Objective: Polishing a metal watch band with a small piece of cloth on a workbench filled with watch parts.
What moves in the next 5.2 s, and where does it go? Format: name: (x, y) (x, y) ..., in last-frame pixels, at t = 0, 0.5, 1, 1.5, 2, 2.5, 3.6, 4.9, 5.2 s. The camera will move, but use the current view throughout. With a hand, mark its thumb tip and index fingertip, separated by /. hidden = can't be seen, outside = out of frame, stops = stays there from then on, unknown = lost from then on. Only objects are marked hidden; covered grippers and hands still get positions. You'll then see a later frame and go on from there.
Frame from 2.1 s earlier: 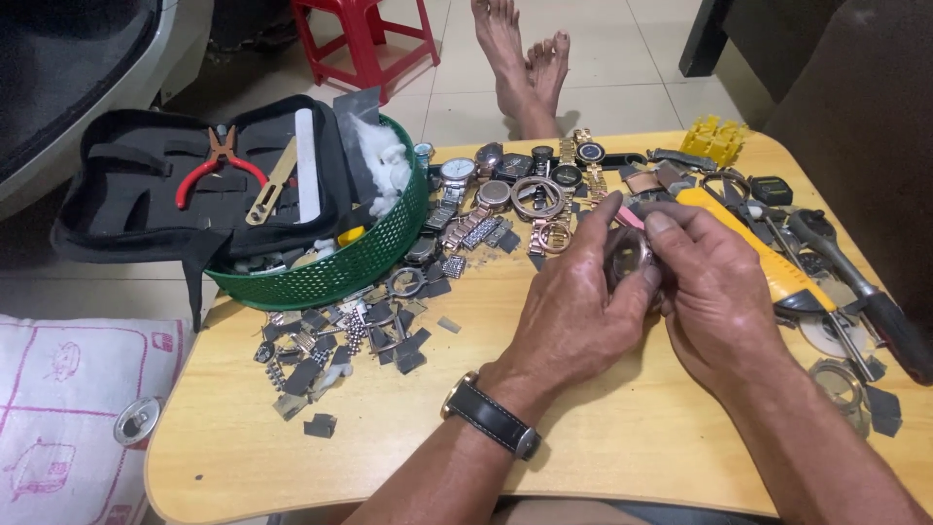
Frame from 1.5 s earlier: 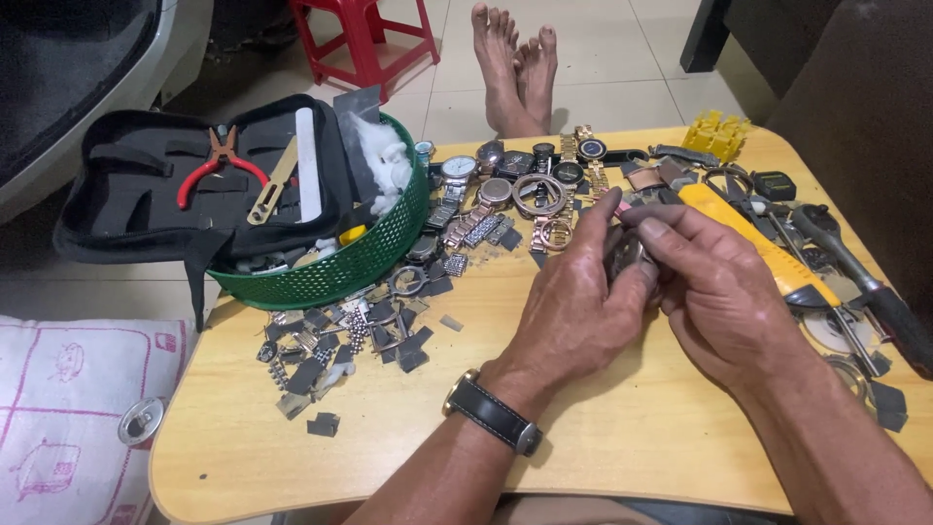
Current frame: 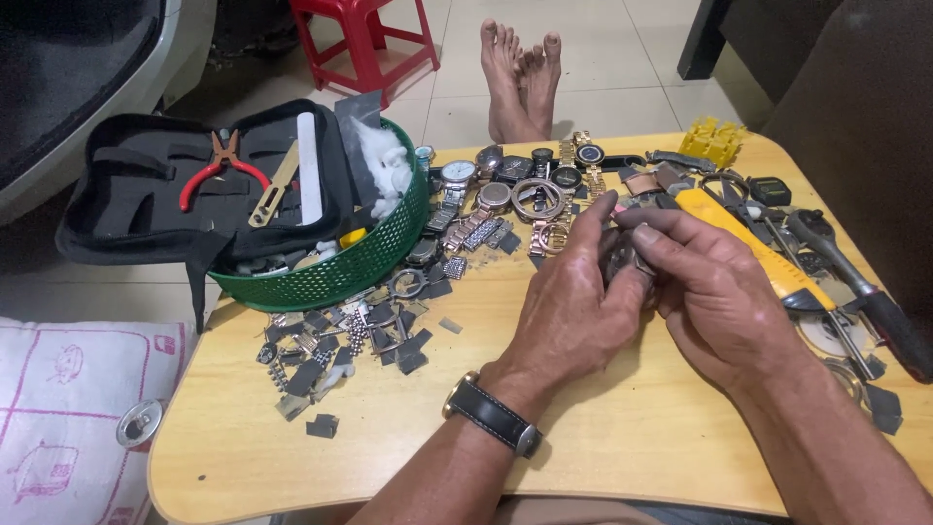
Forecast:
small dark gray abrasive cloth piece: hidden (622, 239) (628, 226) (631, 226) (634, 227) hidden (642, 238) (636, 216) hidden
right hand: (647, 243)/(624, 220) (641, 245)/(627, 226) (640, 242)/(630, 227) (648, 241)/(631, 224) (656, 238)/(638, 229) (650, 241)/(635, 220) (660, 231)/(659, 214) (651, 234)/(638, 231) (645, 244)/(635, 229)

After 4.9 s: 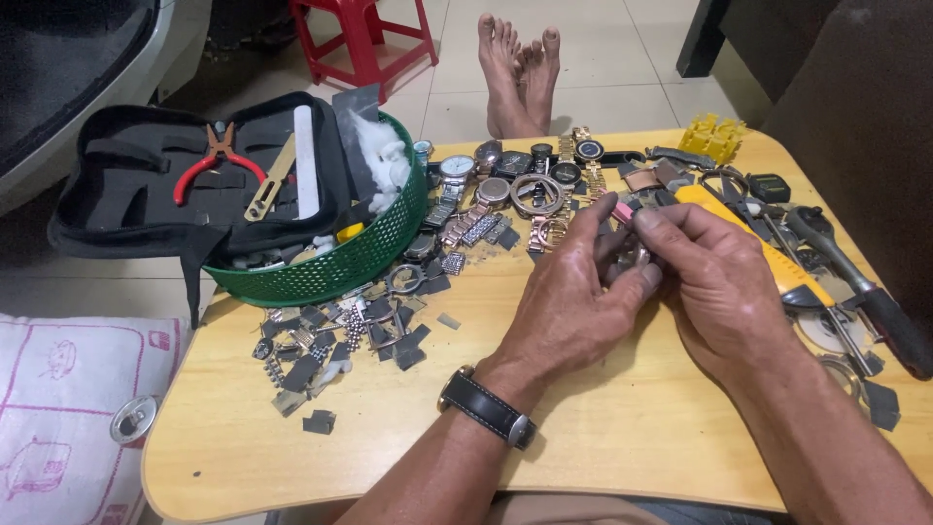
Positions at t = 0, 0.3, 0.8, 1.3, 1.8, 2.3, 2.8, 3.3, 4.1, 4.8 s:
round metal watch case: (630, 262) (627, 262) (629, 262) (623, 261) (628, 260) (631, 257) (633, 256) (624, 252) (651, 250) (644, 253)
small dark gray abrasive cloth piece: (637, 209) hidden hidden hidden (636, 208) (642, 204) (642, 207) (640, 209) (671, 202) (652, 218)
left hand: (645, 276)/(610, 193) (644, 277)/(611, 191) (646, 274)/(609, 191) (639, 272)/(603, 189) (652, 277)/(615, 191) (650, 277)/(619, 189) (647, 276)/(617, 190) (648, 273)/(604, 185) (665, 279)/(637, 202) (648, 273)/(634, 216)
right hand: (652, 227)/(639, 224) (646, 237)/(636, 223) (647, 227)/(642, 215) (648, 231)/(640, 215) (652, 220)/(647, 218) (655, 215)/(644, 226) (655, 222)/(646, 214) (649, 227)/(636, 217) (688, 206)/(681, 214) (663, 219)/(664, 209)

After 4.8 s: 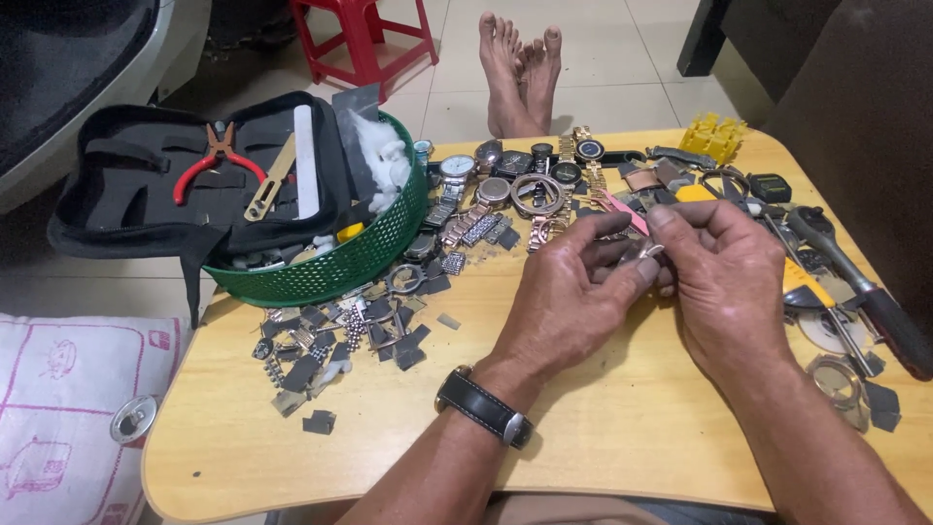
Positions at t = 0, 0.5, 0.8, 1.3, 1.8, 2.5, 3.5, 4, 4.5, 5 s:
round metal watch case: (644, 255) (643, 256) (642, 265) (644, 265) (640, 258) (642, 254) (634, 248) (611, 241) (612, 243) (608, 255)
small dark gray abrasive cloth piece: (653, 220) (650, 220) hidden hidden hidden (652, 209) (656, 215) (650, 223) (641, 230) (630, 238)
left hand: (649, 275)/(634, 218) (646, 272)/(621, 202) (640, 279)/(615, 198) (645, 281)/(621, 200) (641, 272)/(612, 197) (641, 274)/(611, 197) (634, 272)/(609, 193) (616, 257)/(629, 221) (615, 245)/(614, 248) (601, 266)/(601, 265)
right hand: (664, 221)/(665, 211) (661, 220)/(662, 214) (653, 232)/(652, 229) (652, 229)/(651, 228) (654, 228)/(655, 224) (670, 220)/(666, 221) (679, 211)/(673, 214) (665, 221)/(659, 220) (652, 230)/(652, 223) (645, 231)/(653, 224)

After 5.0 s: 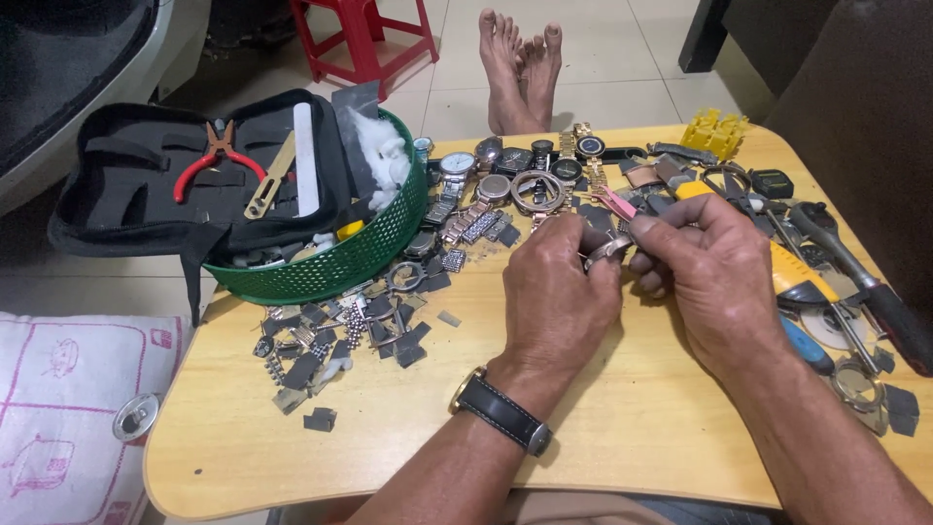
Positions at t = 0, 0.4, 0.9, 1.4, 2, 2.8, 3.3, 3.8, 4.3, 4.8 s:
small dark gray abrasive cloth piece: (630, 233) (628, 233) (625, 234) (635, 224) (652, 217) (637, 226) (649, 215) (652, 210) (649, 216) (643, 222)
left hand: (601, 262)/(601, 260) (606, 243)/(597, 246) (596, 253)/(596, 249) (608, 258)/(605, 255) (621, 239)/(606, 244) (613, 251)/(623, 240) (608, 260)/(621, 243) (603, 261)/(619, 241) (598, 255)/(611, 245) (594, 252)/(603, 240)
right hand: (645, 227)/(653, 220) (646, 225)/(642, 211) (640, 228)/(639, 225) (652, 216)/(646, 219) (666, 216)/(669, 209) (647, 225)/(654, 215) (659, 215)/(668, 209) (666, 212)/(673, 207) (665, 216)/(665, 214) (661, 217)/(655, 220)

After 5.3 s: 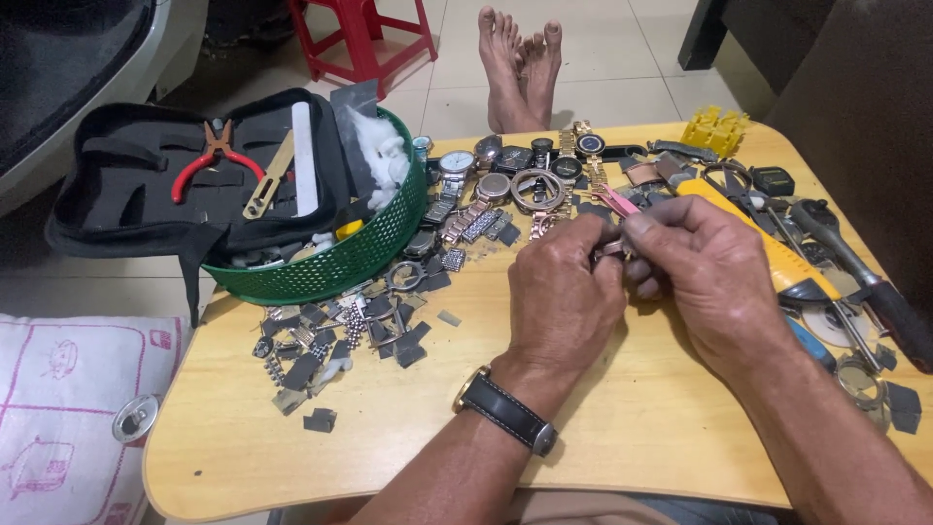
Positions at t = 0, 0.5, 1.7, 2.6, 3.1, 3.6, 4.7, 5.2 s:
round metal watch case: (611, 249) (605, 249) (628, 244) (639, 244) (618, 235) (602, 226) (624, 232) (626, 234)
small dark gray abrasive cloth piece: (627, 236) (618, 239) (635, 220) (650, 210) (639, 213) (646, 216) (643, 223) (646, 227)
left hand: (603, 256)/(615, 250) (598, 258)/(613, 248) (629, 260)/(647, 235) (647, 278)/(657, 200) (626, 245)/(636, 210) (607, 232)/(599, 233) (628, 252)/(609, 189) (624, 244)/(580, 195)
right hand: (642, 226)/(634, 220) (634, 230)/(632, 222) (651, 222)/(650, 207) (662, 214)/(646, 218) (650, 225)/(642, 210) (668, 211)/(652, 209) (662, 224)/(650, 203) (663, 223)/(655, 206)

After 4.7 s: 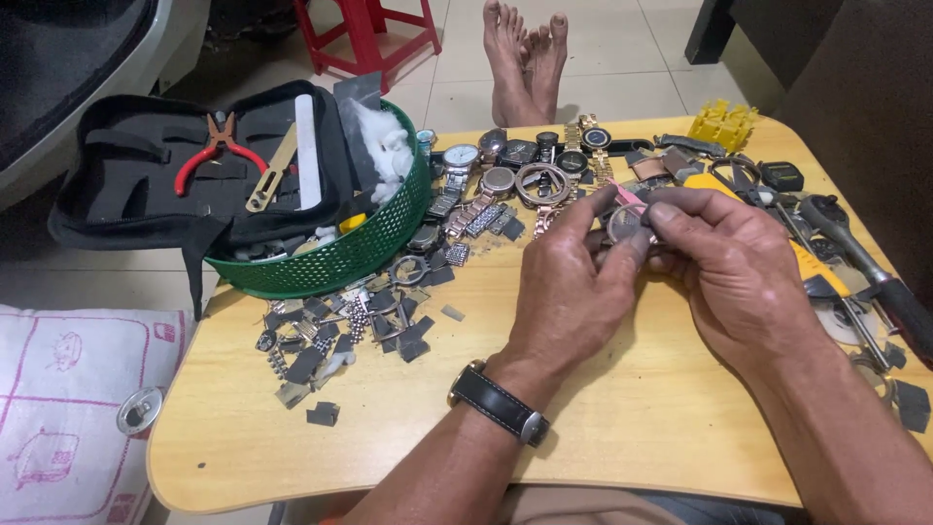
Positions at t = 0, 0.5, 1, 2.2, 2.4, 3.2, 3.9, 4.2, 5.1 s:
round metal watch case: (628, 226) (630, 229) (629, 229) (635, 246) (636, 238) (641, 236) (655, 248) (630, 231) (649, 245)
small dark gray abrasive cloth piece: (647, 217) (650, 221) (649, 220) (633, 214) (655, 209) (648, 209) (657, 201) (646, 214) (643, 206)
left hand: (633, 246)/(613, 183) (628, 238)/(583, 189) (623, 238)/(601, 172) (623, 239)/(633, 207) (633, 239)/(614, 200) (623, 235)/(629, 216) (637, 237)/(649, 220) (630, 239)/(619, 212) (634, 250)/(642, 234)
right hand: (667, 218)/(654, 197) (667, 218)/(660, 200) (666, 219)/(648, 203) (650, 215)/(643, 231) (663, 211)/(644, 223) (660, 208)/(642, 218) (673, 205)/(651, 220) (659, 217)/(647, 221) (659, 207)/(641, 229)

